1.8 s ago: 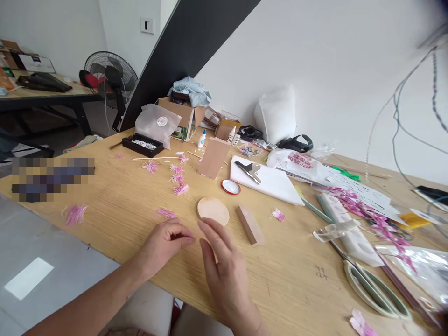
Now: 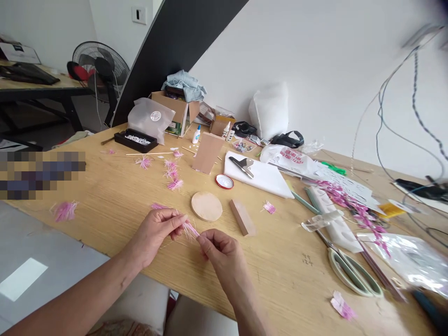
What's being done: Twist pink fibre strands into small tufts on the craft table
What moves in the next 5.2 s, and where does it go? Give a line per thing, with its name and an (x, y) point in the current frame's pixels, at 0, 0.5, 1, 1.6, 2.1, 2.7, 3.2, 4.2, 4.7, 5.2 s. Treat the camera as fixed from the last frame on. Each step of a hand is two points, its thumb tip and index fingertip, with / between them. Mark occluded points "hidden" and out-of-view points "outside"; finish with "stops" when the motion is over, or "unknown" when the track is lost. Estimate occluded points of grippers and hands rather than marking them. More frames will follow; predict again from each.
small bunch of pink fibre strands: (190, 231) (187, 229) (186, 227) (188, 227) (194, 226) (191, 228) (193, 226) (198, 227) (195, 227) (195, 222)
left hand: (188, 216)/(185, 230) (190, 219)/(185, 231) (187, 214)/(173, 230) (186, 211)/(176, 227) (193, 223)/(184, 238) (194, 223)/(186, 237) (193, 219)/(182, 234) (198, 221)/(193, 232) stops
right hand: (198, 235)/(200, 248) (220, 237)/(219, 249) (215, 242)/(206, 236) (188, 239)/(185, 243) (202, 228)/(196, 231) (192, 230)/(186, 240) (193, 230)/(187, 230) (206, 226)/(204, 245) (197, 227)/(193, 244) (200, 225)/(191, 226)

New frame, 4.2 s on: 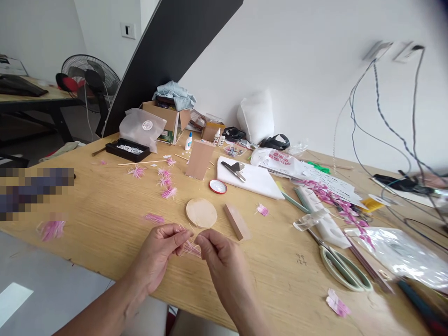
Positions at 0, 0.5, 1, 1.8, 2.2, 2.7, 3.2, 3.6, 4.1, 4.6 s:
small bunch of pink fibre strands: (193, 236) (190, 236) (190, 231) (188, 241) (190, 239) (192, 241) (195, 244) (191, 244) (187, 248) (188, 249)
left hand: (193, 231)/(188, 242) (193, 230)/(189, 242) (192, 230)/(186, 242) (196, 244)/(194, 247) (189, 231)/(188, 237) (195, 236)/(194, 243) (195, 234)/(196, 245) (185, 226)/(196, 241) stops
right hand: (201, 235)/(200, 255) (193, 236)/(189, 254) (195, 235)/(187, 236) (191, 245)/(196, 263) (216, 245)/(206, 227) (210, 250)/(203, 225) (196, 245)/(193, 236) (196, 247)/(190, 237) (191, 253)/(194, 227) (196, 256)/(194, 235)

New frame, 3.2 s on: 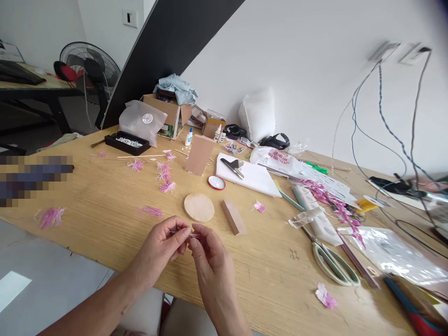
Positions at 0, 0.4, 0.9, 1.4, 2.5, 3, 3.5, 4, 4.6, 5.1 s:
small bunch of pink fibre strands: (192, 235) (188, 236) (184, 239) (184, 241) (189, 233) (199, 229) (211, 228) (205, 227) (194, 219) (193, 245)
left hand: (192, 226)/(192, 237) (183, 218)/(192, 233) (182, 220)/(192, 231) (183, 218)/(190, 233) (186, 218)/(196, 226) (200, 227)/(200, 234) (193, 237)/(195, 239) (207, 225)/(213, 226) (198, 217)/(199, 222) (205, 234)/(205, 242)
right hand: (193, 236)/(189, 228) (192, 238)/(187, 229) (187, 244)/(191, 220) (193, 248)/(191, 227) (195, 232)/(198, 244) (202, 228)/(203, 242) (215, 228)/(217, 242) (203, 226)/(199, 236) (207, 237)/(202, 232) (212, 227)/(194, 211)

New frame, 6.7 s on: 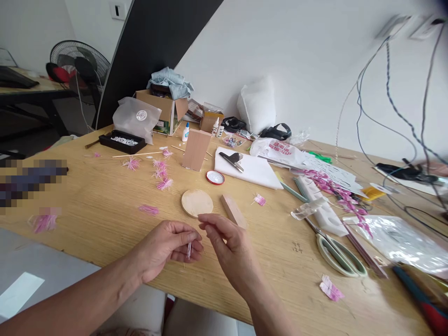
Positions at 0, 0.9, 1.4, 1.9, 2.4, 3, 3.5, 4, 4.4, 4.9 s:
small bunch of pink fibre strands: (190, 246) (184, 234) (182, 227) (175, 237) (180, 249) stops
left hand: (201, 232)/(202, 239) (187, 225)/(193, 233) (184, 224)/(194, 230) (182, 230)/(185, 242) (188, 243)/(191, 255) (189, 243)/(190, 255) (188, 243)/(189, 255) (189, 243)/(191, 256) stops
right hand: (208, 225)/(196, 223) (186, 231)/(178, 247) (189, 230)/(184, 248) (198, 235)/(196, 240) (198, 238)/(180, 224) (199, 240)/(181, 230) stops

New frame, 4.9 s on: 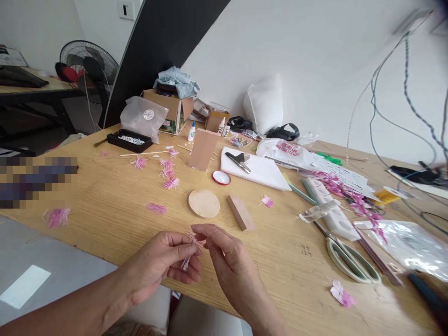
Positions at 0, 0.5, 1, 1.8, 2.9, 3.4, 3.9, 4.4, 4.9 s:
small bunch of pink fibre strands: (190, 250) (190, 250) (187, 239) (183, 235) (188, 237) (185, 235) (177, 230) (175, 224) (173, 213)
left hand: (201, 245)/(201, 258) (201, 242)/(201, 256) (190, 231)/(196, 235) (170, 216)/(179, 217) (185, 228)/(179, 244) (182, 223)/(176, 239) (171, 232)/(183, 227) (170, 218)/(172, 229) (168, 209)/(170, 219)
right hand: (208, 240)/(189, 232) (207, 241)/(187, 238) (198, 239)/(188, 241) (185, 238)/(183, 258) (195, 247)/(194, 235) (195, 236)/(192, 253) (186, 231)/(185, 247) (181, 224)/(180, 235) (181, 212)/(174, 207)

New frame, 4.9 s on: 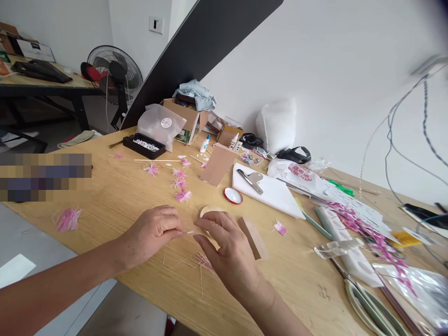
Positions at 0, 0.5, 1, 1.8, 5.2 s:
small bunch of pink fibre strands: (189, 232) (182, 222) (168, 220) (167, 220) (167, 225)
left hand: (184, 227)/(185, 238) (179, 221)/(183, 225) (147, 210)/(156, 213) (148, 227)/(159, 220) outside
right hand: (199, 233)/(192, 226) (192, 224)/(188, 233) (182, 221)/(178, 229) (179, 220)/(177, 228) (226, 295)/(217, 298)

